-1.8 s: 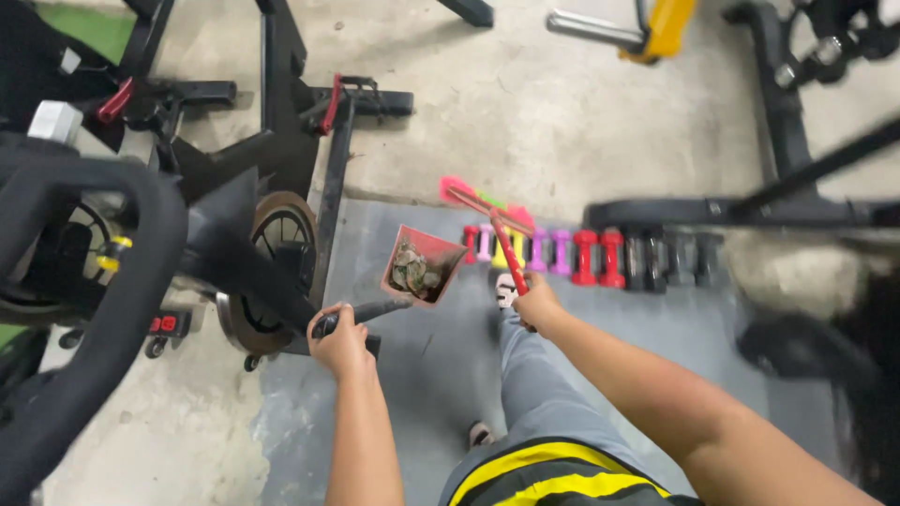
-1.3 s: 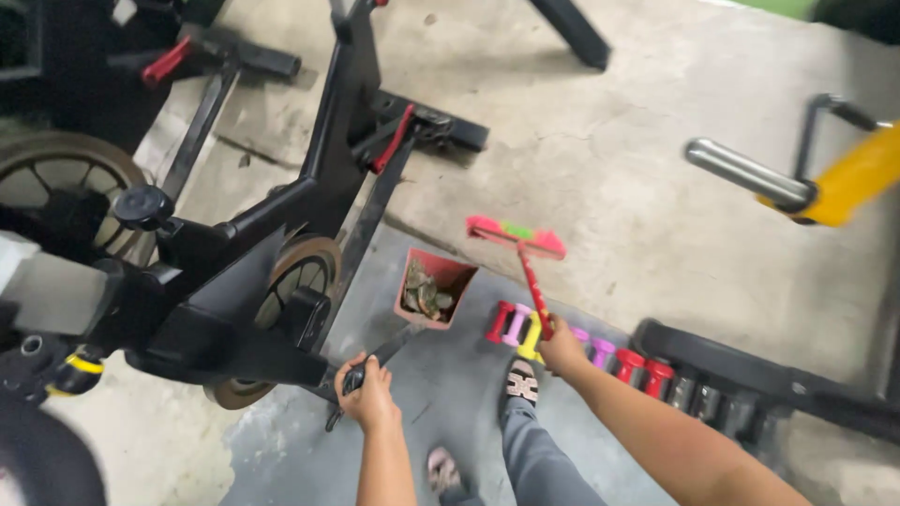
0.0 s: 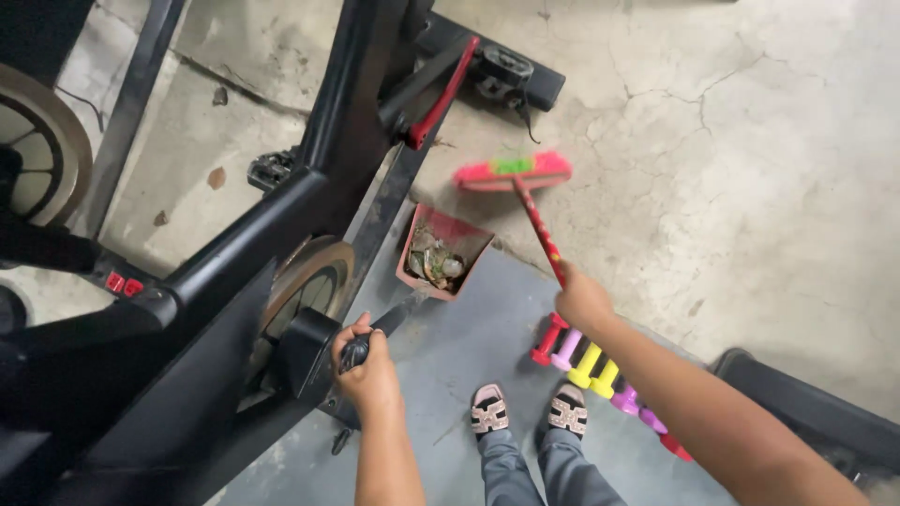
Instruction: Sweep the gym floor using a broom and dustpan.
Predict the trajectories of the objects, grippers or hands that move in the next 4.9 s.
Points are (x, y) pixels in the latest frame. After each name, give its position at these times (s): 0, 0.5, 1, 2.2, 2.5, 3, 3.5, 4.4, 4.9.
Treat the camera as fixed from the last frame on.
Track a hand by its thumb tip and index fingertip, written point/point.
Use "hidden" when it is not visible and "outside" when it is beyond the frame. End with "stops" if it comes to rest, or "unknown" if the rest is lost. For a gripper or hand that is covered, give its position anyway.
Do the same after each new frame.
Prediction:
red broom with pink and green bristles: (517, 184) (491, 116) (472, 177) (508, 154) (529, 185) (620, 135) (550, 222) (516, 244) (632, 248)
pink dustpan with long black handle: (440, 256) (442, 249) (433, 259) (442, 262) (445, 266) (486, 249) (497, 253) (493, 265) (496, 266)
left hand: (378, 334)/(364, 331) (381, 331)/(368, 329) (379, 329)/(369, 328) (393, 337)/(382, 336) (402, 346)/(392, 348) (423, 319)/(411, 320) (458, 289)/(449, 288) (458, 299)/(447, 294) (455, 299)/(446, 296)
right hand: (564, 294)/(560, 259) (528, 255)/(526, 216) (597, 259)/(570, 235) (599, 245)/(585, 217) (612, 292)/(607, 261) (708, 260)/(708, 228) (609, 332)/(604, 293) (587, 372)/(584, 329) (626, 344)/(629, 322)

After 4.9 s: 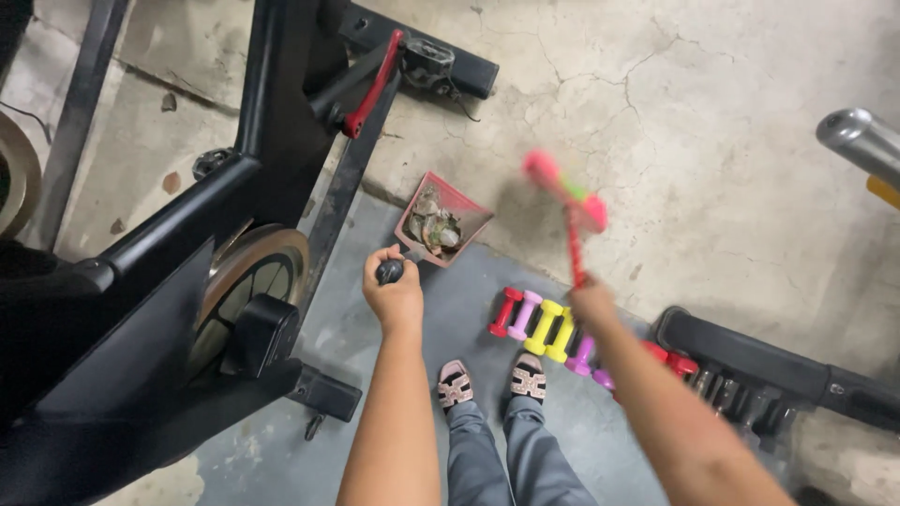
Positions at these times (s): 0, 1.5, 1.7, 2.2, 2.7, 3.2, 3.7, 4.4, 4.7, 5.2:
red broom with pink and green bristles: (570, 207) (441, 111) (421, 116) (422, 134) (385, 188) (393, 173) (393, 249) (400, 241) (391, 199) (365, 230)
pink dustpan with long black handle: (439, 225) (348, 233) (348, 233) (347, 245) (351, 263) (353, 266) (355, 280) (353, 282) (352, 300) (351, 303)
left hand: (406, 258)/(396, 256) (332, 314)/(325, 315) (331, 312)/(324, 313) (320, 322)/(313, 322) (317, 335)/(307, 340) (320, 337)/(312, 340) (320, 339)/(311, 342) (325, 352)/(314, 356) (317, 377)/(304, 384) (291, 382)/(280, 385)
right hand: (570, 293)/(573, 274) (448, 194)/(454, 177) (452, 210)/(458, 189) (495, 222)/(486, 191) (461, 278)/(450, 245) (454, 261)/(448, 233) (489, 306)/(479, 274) (493, 310)/(474, 279) (473, 284)/(460, 249) (427, 311)/(421, 289)

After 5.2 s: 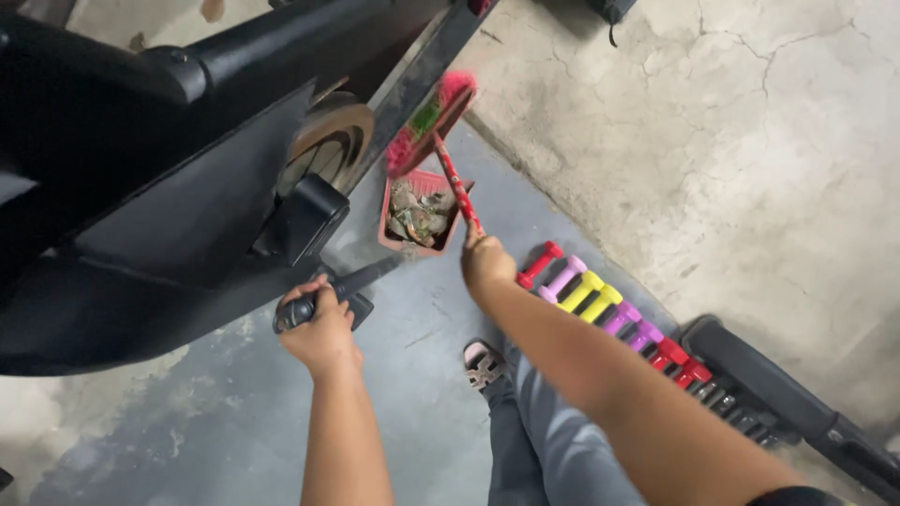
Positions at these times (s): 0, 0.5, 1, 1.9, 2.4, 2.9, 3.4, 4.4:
red broom with pink and green bristles: (436, 135) (480, 121) (459, 171) (444, 218) (511, 182) (467, 237) (483, 207) (437, 310)
pink dustpan with long black handle: (419, 216) (416, 220) (417, 226) (407, 263) (407, 275) (414, 314) (435, 323) (439, 341)
left hand: (329, 287)/(316, 288) (338, 287)/(323, 288) (346, 304)/(328, 307) (324, 334)/(312, 335) (337, 356)/(325, 358) (353, 388)/(340, 392) (382, 424)/(373, 427) (384, 428)/(368, 432)
right hand: (478, 249)/(476, 223) (546, 239)/(538, 202) (529, 280)/(521, 241) (525, 315)/(513, 278) (534, 295)/(541, 259) (582, 330)/(573, 293) (535, 321)/(530, 288) (552, 371)/(536, 339)

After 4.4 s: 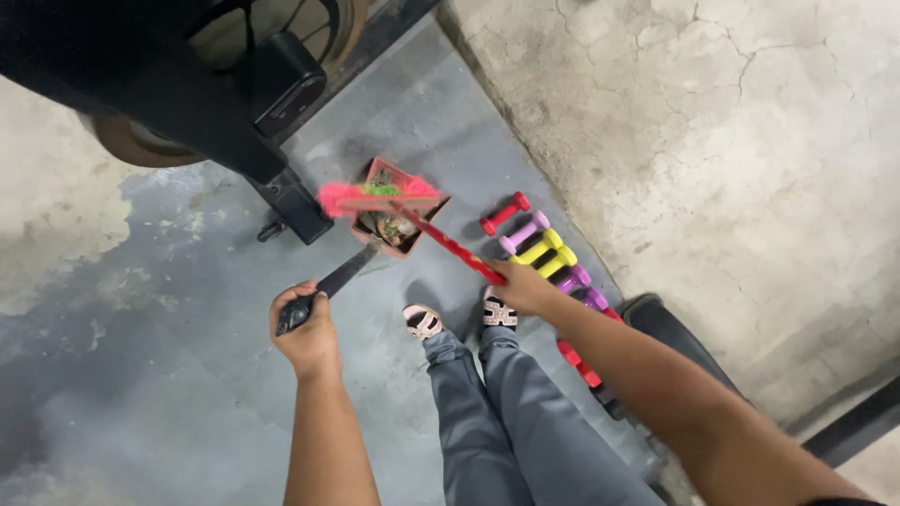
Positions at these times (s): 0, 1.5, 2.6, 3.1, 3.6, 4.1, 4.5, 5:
red broom with pink and green bristles: (397, 208) (404, 137) (382, 281) (452, 177) (385, 269) (430, 273) (364, 334) (389, 254)
pink dustpan with long black handle: (392, 221) (376, 272) (365, 310) (365, 310) (363, 332) (353, 387) (348, 400) (344, 396)
left hand: (320, 294)/(303, 291) (315, 392)/(297, 394) (304, 397)/(285, 399) (306, 396)/(291, 397) (299, 427)/(283, 429) (284, 473)/(270, 475) (281, 481)/(266, 485) outside
right hand: (497, 286)/(487, 256) (474, 229)/(464, 195) (477, 357)/(462, 322) (497, 283)/(498, 245) (501, 360)/(497, 323) (475, 360)/(476, 338) (476, 406)/(464, 369) (445, 325)/(442, 304)

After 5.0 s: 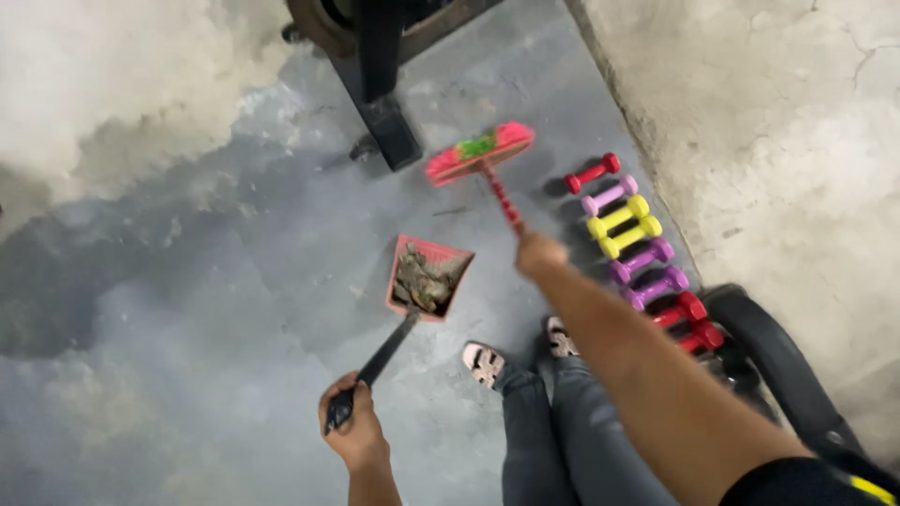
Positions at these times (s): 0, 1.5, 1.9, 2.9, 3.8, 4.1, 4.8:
red broom with pink and green bristles: (484, 164) (453, 206) (569, 178) (271, 315) (31, 193) outside outside
pink dustpan with long black handle: (426, 280) (419, 313) (472, 317) (207, 486) outside outside outside
left hand: (360, 385)/(345, 385) (382, 395)/(366, 397) (402, 402)/(380, 407) outside outside outside outside
right hand: (527, 247)/(525, 229) (607, 298)/(589, 261) (728, 316)/(709, 290) (433, 382)/(425, 351) (163, 249)/(171, 231) (80, 160)/(95, 143) outside

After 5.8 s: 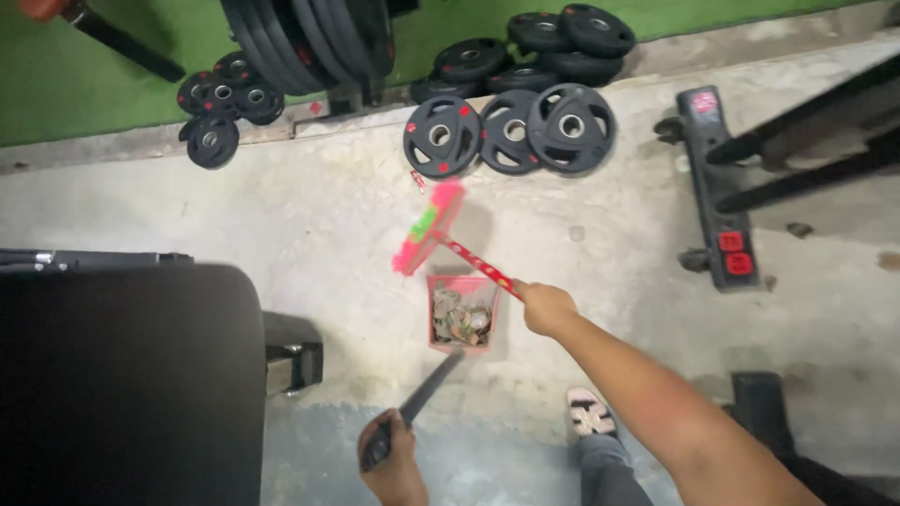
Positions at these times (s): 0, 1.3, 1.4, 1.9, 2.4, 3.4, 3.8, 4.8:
red broom with pink and green bristles: (439, 235) (546, 186) (544, 202) (522, 273) (504, 307) (485, 340) (520, 308) (643, 333)
pink dustpan with long black handle: (461, 313) (492, 302) (496, 306) (502, 321) (504, 341) (495, 376) (499, 375) (640, 358)
small red and white wrapper: (418, 180) (418, 180) (418, 180) (504, 282) (501, 302) (497, 342) (494, 337) (592, 329)
left hand: (393, 416)/(390, 417) (438, 397)/(432, 398) (442, 395)/(436, 396) (443, 408)/(435, 405) (447, 399)/(441, 400) (441, 412)/(433, 414) (442, 422)/(435, 423) (561, 395)/(551, 393)
right hand: (533, 309)/(511, 285) (606, 268)/(597, 249) (586, 281)/(580, 266) (617, 353)/(604, 330) (570, 387)/(560, 356) (598, 415)/(576, 379) (569, 392)/(562, 360) (725, 481)/(715, 437)

